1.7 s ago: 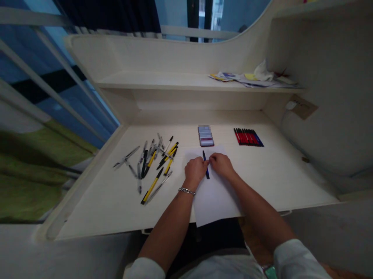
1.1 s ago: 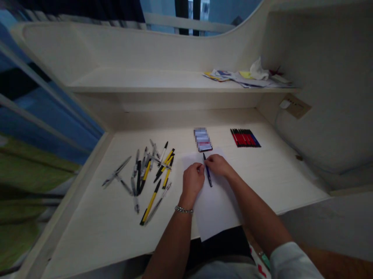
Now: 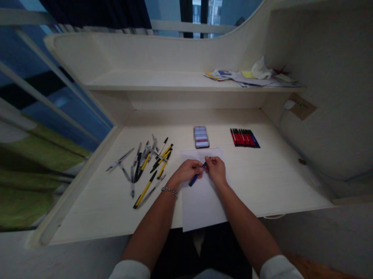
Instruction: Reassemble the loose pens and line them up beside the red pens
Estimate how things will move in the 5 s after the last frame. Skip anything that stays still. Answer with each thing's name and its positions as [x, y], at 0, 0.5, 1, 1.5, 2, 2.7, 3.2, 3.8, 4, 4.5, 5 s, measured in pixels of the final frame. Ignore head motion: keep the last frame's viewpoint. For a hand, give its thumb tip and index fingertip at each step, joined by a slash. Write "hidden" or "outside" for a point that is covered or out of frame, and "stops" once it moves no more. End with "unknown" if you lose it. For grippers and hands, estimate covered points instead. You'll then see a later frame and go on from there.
black pen grip tip: [205, 165] [201, 161] [202, 158] [202, 159] [202, 158] [203, 160] [202, 161] [202, 158] [202, 159] [205, 154] [205, 156]
left hand: [205, 170]/[204, 173] [203, 166]/[202, 168] [206, 165]/[205, 165] [205, 164]/[206, 167] [206, 165]/[207, 166] [207, 165]/[207, 166] [207, 166]/[206, 163] [207, 165]/[205, 164] [207, 164]/[205, 164] [207, 166]/[207, 164] [199, 170]/[199, 169]
right hand: [207, 157]/[208, 162] [200, 152]/[202, 158] [204, 151]/[202, 154] [202, 150]/[201, 154] [203, 153]/[203, 155] [202, 153]/[202, 155] [202, 152]/[202, 154] [202, 154]/[202, 155] [202, 154]/[201, 156] [206, 150]/[205, 151] [206, 150]/[205, 152]

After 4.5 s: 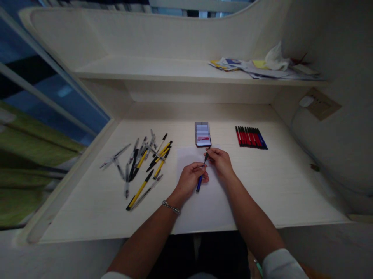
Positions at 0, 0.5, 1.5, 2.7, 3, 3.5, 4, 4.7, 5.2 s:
blue pen barrel: [199, 182] [191, 190] [194, 194] [198, 205] [198, 203] [202, 196] [204, 199] [205, 192] [217, 170]
black pen grip tip: [206, 156] [206, 159] [192, 168] stops
thin ink refill: [204, 164] [196, 169] [192, 174] [206, 166] [204, 168] stops
left hand: [208, 169]/[208, 167] [199, 174]/[199, 172] [199, 178]/[200, 176] [205, 186]/[204, 183] [203, 183]/[203, 180] [205, 176]/[202, 179] [208, 179]/[204, 180] [205, 175]/[203, 173] [205, 185]/[205, 180]
right hand: [208, 152]/[206, 152] [208, 151]/[207, 153] [197, 161]/[197, 163] [208, 161]/[207, 164] [206, 164]/[207, 166] [203, 178]/[201, 181] [206, 177]/[203, 175] [210, 177]/[209, 177] [218, 171]/[218, 167]

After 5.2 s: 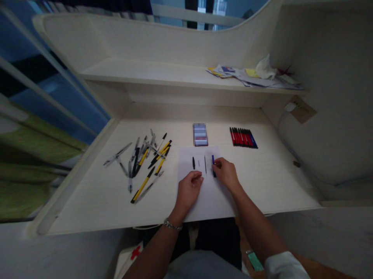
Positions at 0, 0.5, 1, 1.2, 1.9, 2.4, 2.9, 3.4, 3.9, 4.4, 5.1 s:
blue pen barrel: [213, 166] [213, 166] [214, 164] [213, 162] [201, 174] [197, 177] stops
left hand: [203, 179]/[203, 174] [201, 187]/[203, 184] [200, 186]/[201, 184] [200, 187]/[201, 185] [204, 171]/[205, 166] [200, 174]/[202, 171] [204, 177]/[205, 172] stops
right hand: [214, 166]/[214, 164] [219, 166]/[217, 166] [217, 162]/[216, 162] [213, 161]/[215, 160] [204, 172]/[198, 172] [211, 164]/[207, 163] [207, 166]/[203, 166] [206, 170]/[202, 171] [206, 161]/[209, 162] [208, 156]/[205, 157] [204, 161]/[204, 161]

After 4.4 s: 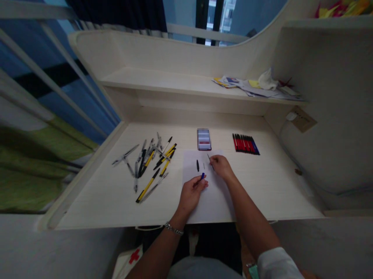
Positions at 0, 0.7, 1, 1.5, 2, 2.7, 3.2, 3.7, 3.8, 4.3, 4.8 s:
black pen grip tip: [198, 165] [198, 165] [198, 165] [198, 165] [198, 165] [198, 165] [198, 165] [198, 163] [197, 162] [208, 156] [207, 157]
thin ink refill: [210, 161] [208, 164] [206, 168] [206, 169] [203, 170] [206, 168] [205, 170] [199, 169] [199, 167] [203, 167] [204, 168]
right hand: [211, 160]/[208, 161] [207, 165]/[207, 165] [205, 171]/[206, 174] [205, 175]/[204, 176] [205, 166]/[206, 167] [210, 158]/[209, 157] [206, 162]/[206, 163] [196, 164]/[200, 164] [196, 165]/[200, 164] [209, 152]/[208, 152] [209, 153]/[209, 152]

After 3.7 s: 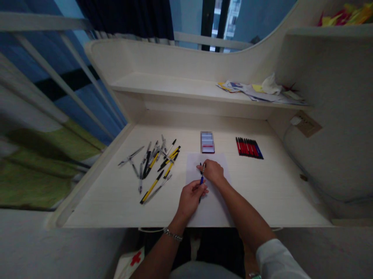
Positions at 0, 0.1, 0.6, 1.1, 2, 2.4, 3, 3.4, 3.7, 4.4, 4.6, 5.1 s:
blue pen barrel: [201, 184] [201, 183] [204, 183] [204, 184] [206, 185] [206, 184] [207, 183] [206, 190] stops
black pen grip tip: [201, 165] [200, 165] [212, 159] [211, 160] [213, 163] [210, 168] [211, 169] [210, 171] stops
left hand: [206, 185]/[206, 182] [205, 184]/[205, 181] [208, 186]/[208, 181] [209, 186]/[209, 182] [211, 188]/[211, 184] [211, 186]/[211, 182] [213, 184]/[212, 184] stops
right hand: [199, 167]/[204, 167] [199, 167]/[204, 167] [213, 155]/[212, 155] [213, 156]/[212, 155] [214, 160]/[213, 158] [211, 167]/[210, 166] [209, 170]/[211, 170] [213, 166]/[208, 166] [211, 166]/[207, 167] [212, 167]/[207, 168] stops

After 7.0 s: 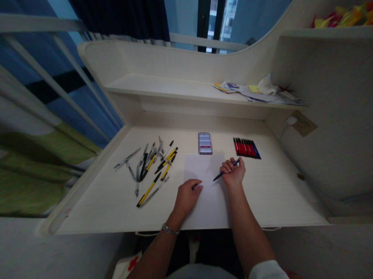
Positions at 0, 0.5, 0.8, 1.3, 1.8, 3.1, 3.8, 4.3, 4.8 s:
blue pen barrel: [230, 168] [229, 162] [218, 158] [214, 160] [214, 159] [220, 169] [255, 158] [262, 152] [259, 152]
black pen grip tip: [217, 177] [216, 163] [204, 156] [203, 160] [202, 160] [203, 174] [251, 150] [259, 144] [256, 144]
left hand: [202, 187]/[203, 182] [199, 183]/[201, 177] [199, 183]/[201, 177] [199, 183]/[200, 176] [199, 183]/[200, 177] [208, 175]/[207, 172] [215, 182]/[214, 178] [213, 189]/[214, 185] [214, 189]/[214, 185]
right hand: [239, 158]/[233, 162] [237, 153]/[223, 158] [213, 151]/[209, 155] [202, 158]/[201, 160] [202, 160]/[200, 163] [233, 164]/[229, 166] [258, 165]/[257, 162] [264, 156]/[264, 155] [262, 156]/[262, 155]

